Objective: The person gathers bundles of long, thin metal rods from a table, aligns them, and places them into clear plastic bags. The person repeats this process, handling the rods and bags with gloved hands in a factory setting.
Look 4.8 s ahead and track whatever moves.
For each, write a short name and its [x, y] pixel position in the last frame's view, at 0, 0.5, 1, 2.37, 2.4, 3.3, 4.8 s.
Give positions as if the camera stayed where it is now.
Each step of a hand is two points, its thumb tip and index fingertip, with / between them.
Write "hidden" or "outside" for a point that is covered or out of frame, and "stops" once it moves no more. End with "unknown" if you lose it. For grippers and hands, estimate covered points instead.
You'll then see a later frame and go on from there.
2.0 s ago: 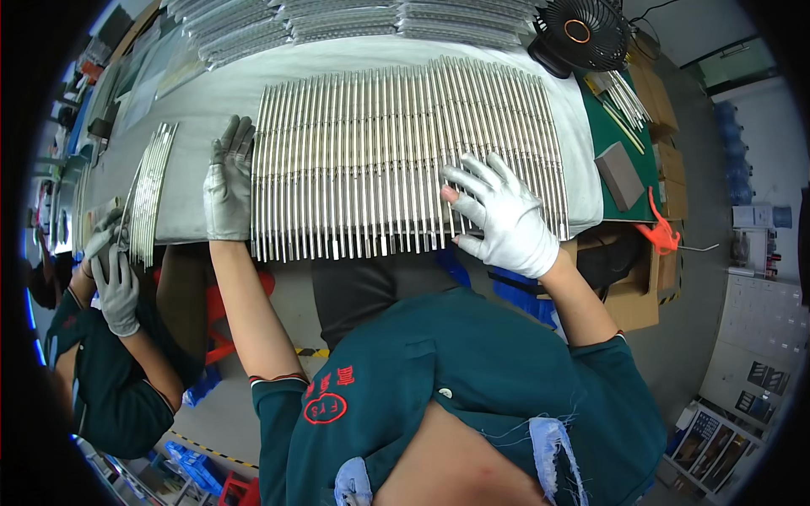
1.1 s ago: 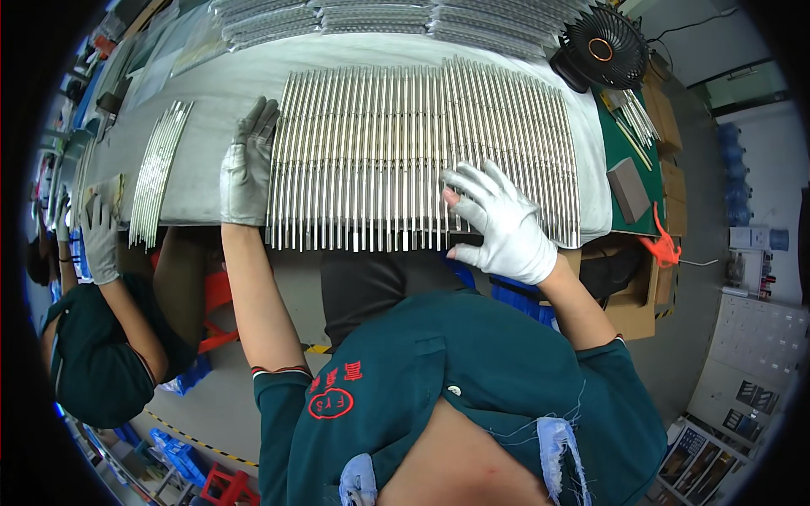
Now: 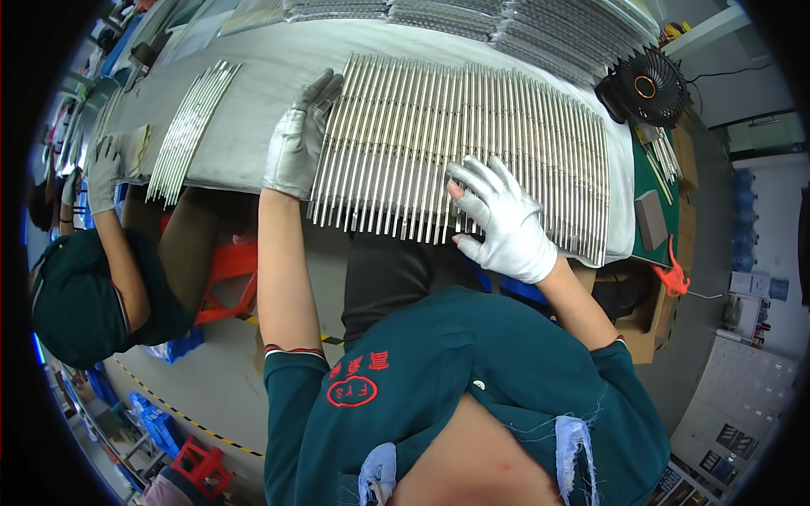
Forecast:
small bundle of metal rods: hidden hidden hidden [341, 148] [342, 149] [338, 138] [310, 129]
wide row of metal rods: [463, 152] [449, 150] [436, 148] [469, 152] [469, 152] [469, 152] [549, 164]
left hand: [301, 88]/[331, 73] [301, 88]/[333, 73] [302, 86]/[337, 71] [386, 129]/[389, 95] [397, 141]/[400, 103] [392, 144]/[394, 105] [422, 108]/[421, 75]
right hand: [458, 240]/[450, 188] [431, 248]/[416, 188] [414, 240]/[398, 183] [407, 207]/[391, 159] [407, 207]/[392, 158] [402, 207]/[394, 156] [615, 260]/[649, 226]

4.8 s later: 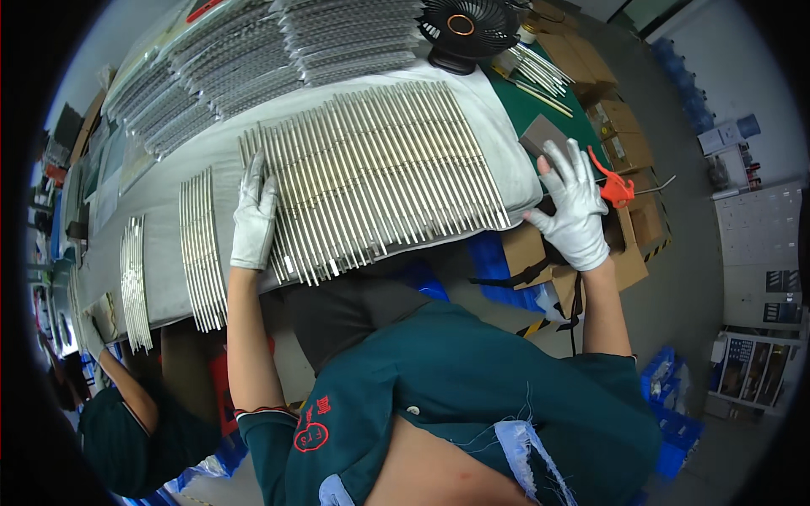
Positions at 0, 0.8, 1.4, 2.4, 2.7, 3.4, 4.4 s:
wide row of metal rods: [373, 175] [384, 170] [372, 171] [365, 174] [364, 176] [355, 177] [345, 177]
left hand: [273, 183]/[261, 154] [235, 187]/[236, 164] [239, 184]/[242, 163] [237, 182]/[241, 160] [240, 181]/[242, 160] [240, 181]/[246, 159] [246, 179]/[250, 156]
right hand: [527, 212]/[540, 159] [495, 227]/[494, 175] [473, 227]/[466, 178] [437, 243]/[419, 193] [431, 243]/[415, 194] [401, 241]/[384, 195] [365, 262]/[337, 223]

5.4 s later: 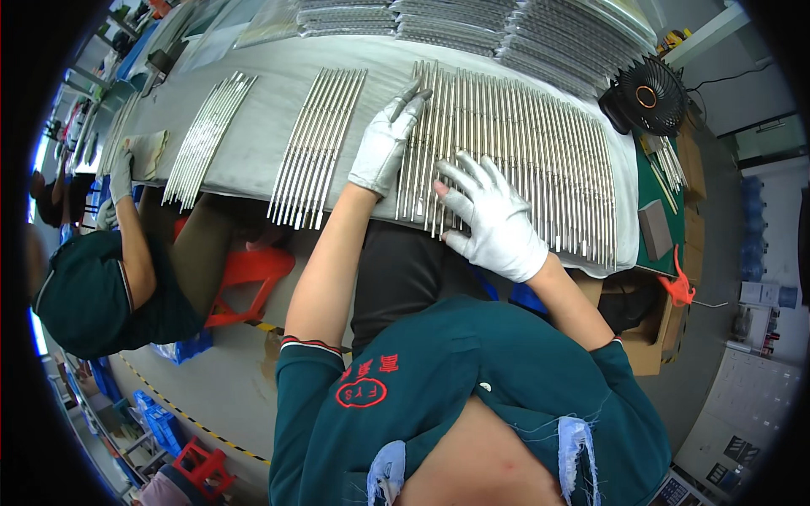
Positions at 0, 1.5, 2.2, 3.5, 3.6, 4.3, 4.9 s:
small bundle of metal rods: [315, 145] [315, 145] [325, 126] [363, 152] [361, 150] [353, 144] [350, 162]
gray sanding block: [654, 229] [654, 229] [654, 229] [654, 229] [654, 229] [654, 229] [649, 199]
left hand: [419, 104]/[427, 91] [425, 101]/[424, 85] [348, 161]/[311, 126] [392, 186]/[361, 146] [387, 185]/[357, 146] [379, 188]/[353, 147] [344, 257]/[335, 204]
right hand: [447, 235]/[436, 186] [404, 215]/[406, 171] [357, 149]/[341, 116] [357, 107]/[343, 95] [358, 105]/[341, 94] [408, 159]/[394, 117] [645, 225]/[672, 192]

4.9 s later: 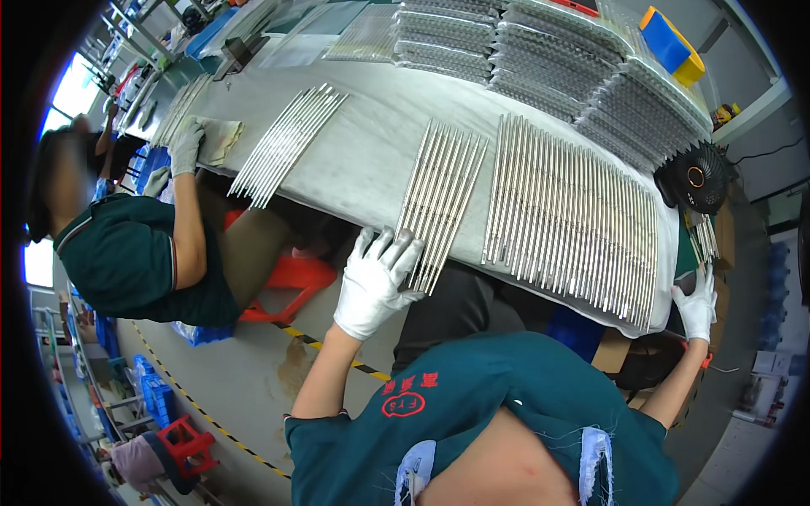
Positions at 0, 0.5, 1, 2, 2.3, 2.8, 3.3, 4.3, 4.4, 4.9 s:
small bundle of metal rods: [439, 202] [442, 203] [441, 203] [434, 207] [434, 207] [432, 206] [432, 205] [439, 198] [439, 197] [423, 193]
gray sanding block: [686, 270] [684, 242] [558, 206] [459, 162] [460, 162] [445, 165] [459, 160] [586, 180] stops
left hand: [415, 288]/[420, 239] [408, 271]/[424, 243] [410, 281]/[420, 254] [426, 297]/[427, 268] [426, 298]/[427, 270] [428, 297]/[429, 266] [425, 297]/[428, 265] [437, 309]/[448, 241] [444, 313]/[458, 246] [415, 301]/[424, 234]
right hand: [677, 292]/[704, 263] [671, 253]/[689, 220] [571, 242]/[566, 196] [480, 184]/[456, 166] [486, 184]/[462, 165] [469, 189]/[443, 170] [479, 183]/[458, 163] [472, 288]/[466, 233] [469, 292]/[464, 236] [452, 275]/[444, 216]

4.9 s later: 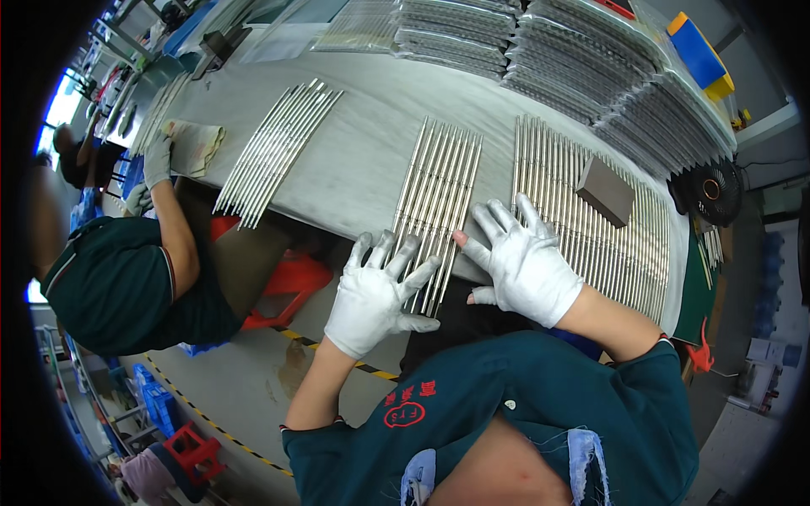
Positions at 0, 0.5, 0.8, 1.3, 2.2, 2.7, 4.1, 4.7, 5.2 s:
small bundle of metal rods: [435, 209] [423, 206] [410, 210] [431, 213] [484, 124] [457, 140] [505, 166] [488, 180] [487, 233]
left hand: [429, 324]/[438, 254] [422, 319]/[421, 252] [325, 256]/[338, 244] [407, 263]/[417, 274] [522, 90]/[485, 20] [531, 116]/[521, 98] [480, 234]/[512, 191] [552, 207]/[558, 137] [526, 292]/[567, 238]
right hand: [468, 297]/[458, 232] [443, 290]/[416, 229] [397, 207]/[376, 169] [449, 295]/[393, 238] [455, 102]/[436, 89] [421, 186]/[412, 161] [487, 122]/[480, 125] [432, 211]/[426, 166] [452, 231]/[438, 198]

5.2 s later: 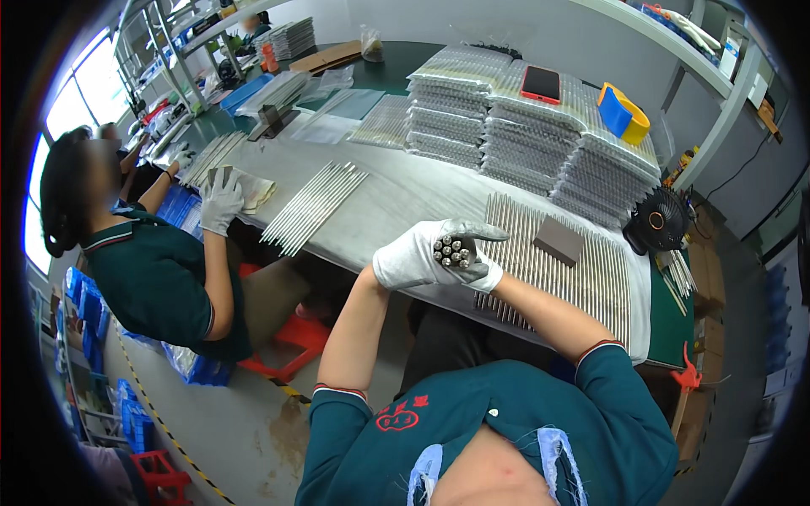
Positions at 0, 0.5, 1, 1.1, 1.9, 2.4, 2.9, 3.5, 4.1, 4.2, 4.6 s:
small bundle of metal rods: [453, 254] [456, 243] [438, 200] [425, 184] [455, 218] [432, 213] [433, 218] [436, 221] [411, 188] [402, 185] [394, 167]
clear plastic bag: [324, 128] [324, 128] [324, 128] [324, 128] [324, 128] [332, 129] [350, 104] [370, 118] [360, 113] [359, 115] [373, 114]
left hand: [473, 278]/[495, 241] [474, 266]/[500, 218] [459, 203]/[453, 175] [447, 185]/[446, 167] [437, 229]/[451, 194] [350, 145]/[341, 137] [364, 112]/[361, 113] [356, 149]/[353, 142] [350, 130]/[351, 141] [362, 138]/[359, 141] [358, 138]/[361, 133]
right hand: [435, 263]/[426, 242] [429, 258]/[425, 236] [424, 247]/[423, 228] [416, 234]/[418, 221] [412, 252]/[412, 242] [429, 232]/[433, 233] [430, 232]/[432, 236] [434, 234]/[427, 238] [413, 214]/[410, 216] [411, 209]/[408, 211] [391, 183]/[390, 184]

